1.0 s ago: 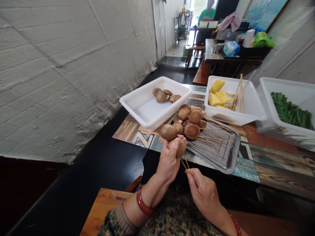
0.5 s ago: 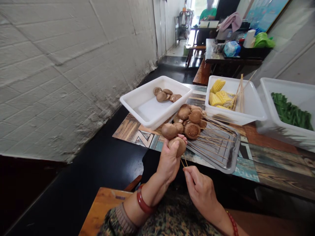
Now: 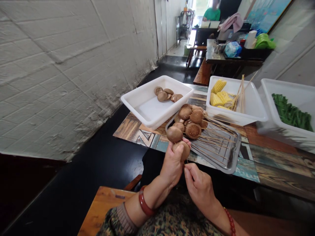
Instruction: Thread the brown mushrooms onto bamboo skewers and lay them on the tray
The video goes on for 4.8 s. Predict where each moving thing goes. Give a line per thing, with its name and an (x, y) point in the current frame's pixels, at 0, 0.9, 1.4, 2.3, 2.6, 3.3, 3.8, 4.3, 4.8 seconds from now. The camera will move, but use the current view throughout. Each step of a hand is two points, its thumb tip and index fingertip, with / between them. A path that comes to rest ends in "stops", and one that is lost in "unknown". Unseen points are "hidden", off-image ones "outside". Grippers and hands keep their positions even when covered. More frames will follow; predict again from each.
left hand: (184, 144)/(183, 139) (167, 134)/(174, 129) (182, 143)/(181, 135) (185, 145)/(184, 142) (186, 146)/(184, 142) (186, 145)/(185, 143) (165, 135)/(180, 137) (165, 135)/(176, 132) (168, 136)/(182, 138)
right hand: (188, 168)/(183, 172) (187, 171)/(179, 166) (188, 166)/(181, 164) (186, 171)/(177, 161) (188, 168)/(180, 164) (187, 167)/(180, 165) (185, 168)/(179, 167) (186, 168)/(179, 169) (186, 167)/(180, 172)

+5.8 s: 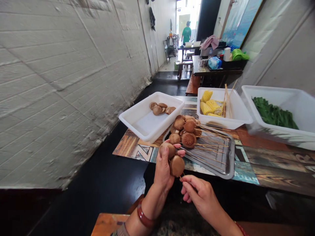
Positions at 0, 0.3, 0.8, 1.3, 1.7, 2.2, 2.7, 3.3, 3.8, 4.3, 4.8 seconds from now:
bamboo skewer pair with two mushrooms: (174, 161) (173, 162) (177, 164) (178, 164) (177, 169) (177, 168) (177, 167) (174, 160) (172, 157) (182, 146) (182, 132)
left hand: (167, 146)/(168, 141) (160, 145)/(167, 142) (166, 149)/(173, 146) (158, 150)/(175, 144) (170, 153)/(171, 145) (170, 152)/(173, 148) (170, 151)/(171, 147) (165, 147)/(166, 141) (164, 144)/(168, 140) (170, 148)/(171, 146) (169, 150)/(170, 150)
right hand: (183, 182)/(179, 185) (192, 195)/(186, 197) (190, 192)/(185, 196) (188, 186)/(183, 189) (187, 189)/(183, 192) (186, 188)/(180, 193) (185, 187)/(182, 194) (190, 186)/(184, 181) (187, 183)/(182, 187) (204, 170)/(197, 170) (203, 142)/(200, 142)

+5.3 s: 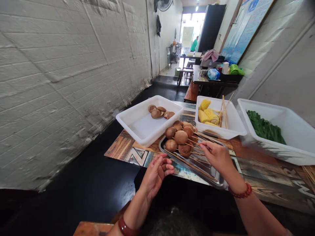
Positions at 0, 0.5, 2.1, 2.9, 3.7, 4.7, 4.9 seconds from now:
large brown mushroom: (169, 115) (169, 115) hidden (174, 162) (168, 167) (168, 162) (168, 164)
single bamboo skewer: hidden hidden hidden (197, 166) (191, 163) (189, 181) (188, 185)
right hand: (201, 146)/(199, 147) (199, 168)/(193, 166) (170, 170)/(164, 173) (207, 177)/(200, 175) (203, 163)/(201, 168) (190, 186)/(187, 192) (189, 190)/(185, 194)

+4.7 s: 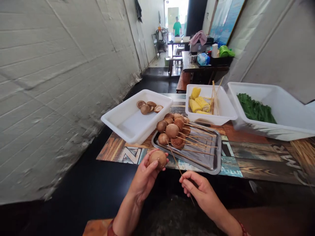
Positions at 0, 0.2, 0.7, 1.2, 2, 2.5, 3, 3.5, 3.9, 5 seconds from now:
large brown mushroom: (158, 159) (157, 162) (155, 163) (160, 162) (159, 164) (159, 162) (158, 161) (159, 160) (160, 160) (162, 165)
single bamboo skewer: (181, 174) (181, 178) (182, 182) (203, 157) (221, 192) (204, 182) (187, 161) (179, 174) (175, 178) (176, 178)
left hand: (160, 161)/(160, 150) (159, 163)/(159, 151) (157, 166)/(160, 154) (161, 164)/(164, 155) (161, 163)/(164, 156) (160, 161)/(163, 156) (159, 161)/(161, 153) (159, 158)/(161, 152) (161, 158)/(162, 153) (164, 164)/(164, 156)
right hand: (182, 179)/(180, 184) (181, 183)/(179, 186) (182, 188)/(180, 192) (196, 159)/(198, 162) (194, 166)/(188, 162) (202, 163)/(199, 156) (194, 171)/(187, 164) (185, 183)/(173, 171) (181, 186)/(171, 171) (179, 182)/(170, 176)

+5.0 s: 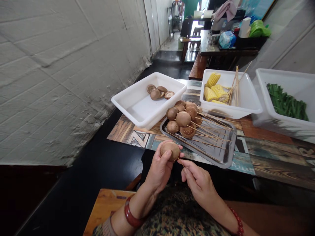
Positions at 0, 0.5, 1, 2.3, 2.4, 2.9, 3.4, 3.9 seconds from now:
large brown mushroom: (170, 151) (169, 155) (167, 157) (171, 170) (169, 168) (171, 167) (175, 168) (175, 162)
single bamboo skewer: (183, 165) (181, 169) (182, 170) (184, 179) (183, 179) (186, 176) (186, 176) (185, 170)
left hand: (172, 150)/(172, 142) (168, 151)/(171, 145) (171, 154)/(173, 146) (178, 169)/(180, 161) (176, 168)/(178, 160) (178, 167)/(179, 159) (181, 172)/(181, 156) (176, 165)/(179, 154)
right hand: (186, 169)/(177, 162) (183, 171)/(177, 171) (186, 175)/(180, 177) (185, 179)/(183, 191) (185, 181)/(181, 188) (188, 182)/(184, 187) (187, 178)/(188, 192) (186, 172)/(182, 180)

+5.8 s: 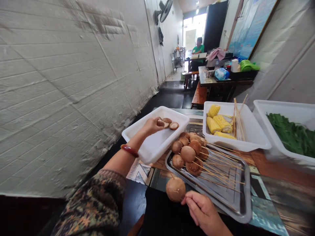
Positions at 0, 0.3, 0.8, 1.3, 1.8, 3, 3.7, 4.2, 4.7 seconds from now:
large brown mushroom: (176, 189) (182, 197) (188, 225) (183, 216) (180, 217) (181, 217) (183, 216) (183, 211) (184, 210)
single bamboo skewer: (186, 199) (193, 208) outside (194, 232) (191, 234) (192, 234) (193, 233) (193, 229) (194, 227)
round brown mushroom: (160, 123) (156, 156) (174, 194) (170, 188) (165, 188) (166, 191) (167, 190) (170, 190) (170, 190)
left hand: (167, 125)/(162, 123) (158, 145)/(158, 140) (174, 191)/(174, 177) (169, 186)/(171, 170) (167, 185)/(168, 171) (171, 188)/(169, 172) (172, 188)/(171, 172) (176, 187)/(174, 173) (167, 181)/(176, 176)
right hand: (185, 197)/(181, 207) (194, 208)/(188, 218) outside (195, 230)/outside (192, 232)/outside (192, 232)/outside (193, 231)/outside (193, 227)/outside (193, 227)/outside

